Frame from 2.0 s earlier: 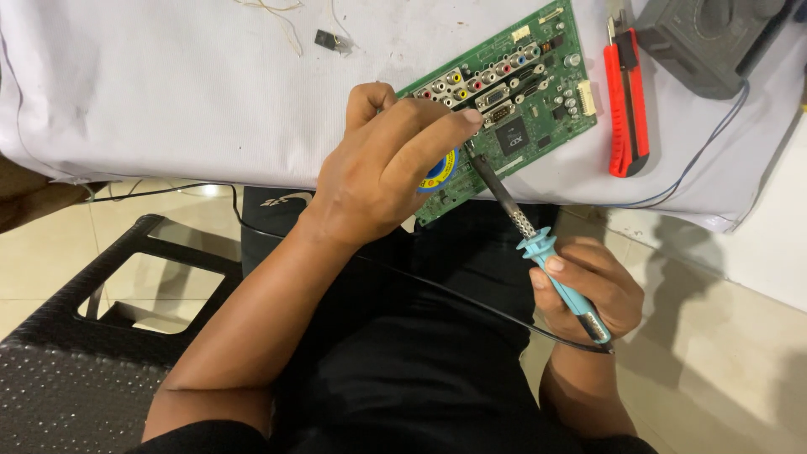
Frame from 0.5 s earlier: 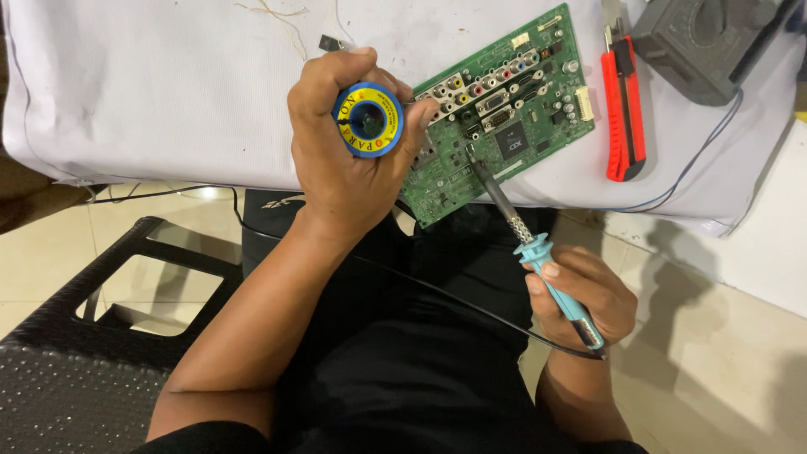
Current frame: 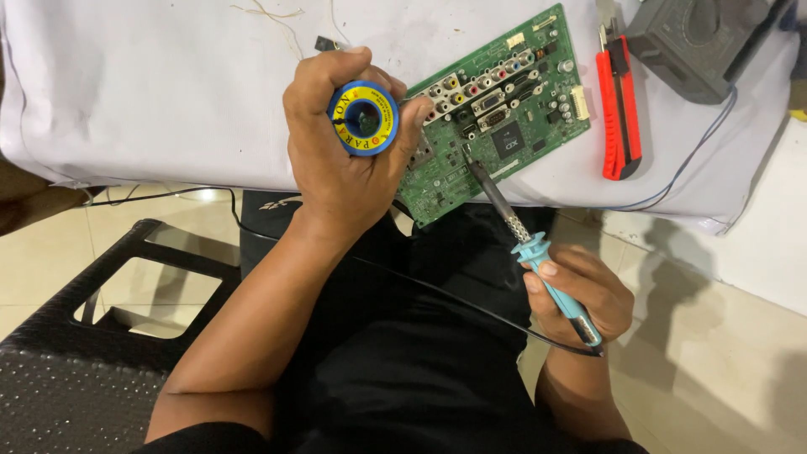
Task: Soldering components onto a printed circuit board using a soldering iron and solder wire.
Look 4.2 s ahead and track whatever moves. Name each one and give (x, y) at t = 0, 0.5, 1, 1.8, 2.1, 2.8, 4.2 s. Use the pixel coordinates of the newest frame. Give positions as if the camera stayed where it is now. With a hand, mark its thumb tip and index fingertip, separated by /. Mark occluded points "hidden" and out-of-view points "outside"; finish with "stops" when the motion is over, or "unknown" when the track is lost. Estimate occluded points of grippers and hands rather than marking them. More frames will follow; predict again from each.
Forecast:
soldering iron with light blue handle: (530, 248) (532, 248) (543, 254) (545, 260) (537, 250) stops
blue and yellow solder wire spool: (363, 119) (353, 102) outside stops
left hand: (424, 102)/(357, 62) (395, 98)/(345, 59) (379, 11)/outside (595, 108)/(618, 122) outside outside (463, 145)/(468, 131)
right hand: (531, 273)/(547, 269) (533, 272)/(545, 268) (538, 282)/(551, 274) (542, 288)/(549, 279) (538, 281)/(543, 272) (529, 283)/(536, 269) (533, 272)/(546, 268)

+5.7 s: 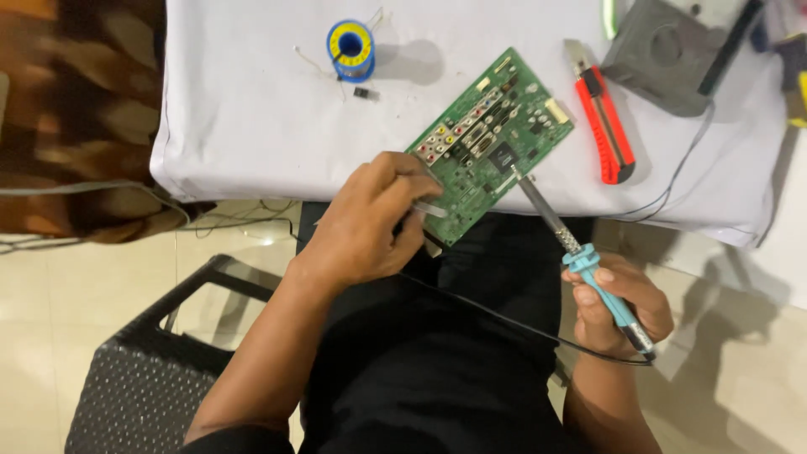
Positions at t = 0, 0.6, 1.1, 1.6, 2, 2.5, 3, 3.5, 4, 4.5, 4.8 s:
soldering iron with light blue handle: (579, 259) (641, 278) (648, 262) (767, 181) outside outside outside (778, 169) (557, 64) (450, 22) (532, 43)
green circuit board with AV ports: (477, 149) (495, 102) (465, 120) (459, 121) (459, 121) (459, 121) (459, 121) (459, 121) (459, 121) (445, 130) (481, 139)
metal tweezers: (426, 208) hidden hidden (407, 86) outside hidden hidden hidden (204, 219) (193, 220) (217, 185)
yellow-brown circuit board: hidden hidden hidden outside outside outside outside outside (320, 215) (292, 212) (313, 194)
left hand: (405, 209)/(435, 189) (417, 162)/(437, 129) (391, 160)/(420, 154) (420, 95)/(417, 71) outside outside outside outside (247, 223)/(243, 213) (235, 219)/(226, 219) (262, 187)/(252, 187)
right hand: (586, 288)/(603, 278) (642, 309)/(670, 303) (650, 304)/(675, 293) (729, 222)/(755, 210) (797, 175)/outside (794, 178)/outside (795, 177)/outside (691, 196)/(715, 196) (493, 140)/(523, 111) (465, 137)/(453, 71) (500, 153)/(519, 95)

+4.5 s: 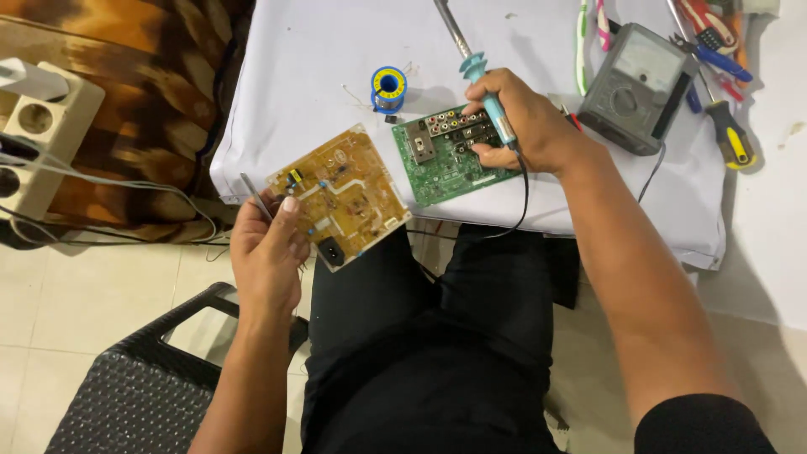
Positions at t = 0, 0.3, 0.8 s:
soldering iron with light blue handle: (473, 66) (534, 80) (542, 103)
green circuit board with AV ports: (460, 151) (491, 158) (491, 178)
metal tweezers: (257, 198) (279, 174) (379, 150)
yellow-brown circuit board: (340, 197) (357, 187) (418, 173)
left hand: (291, 201)/(282, 202) (314, 179)/(305, 179) (392, 170)/(401, 155)
right hand: (480, 152)/(473, 100) (508, 164)/(525, 115) (508, 182)/(537, 137)

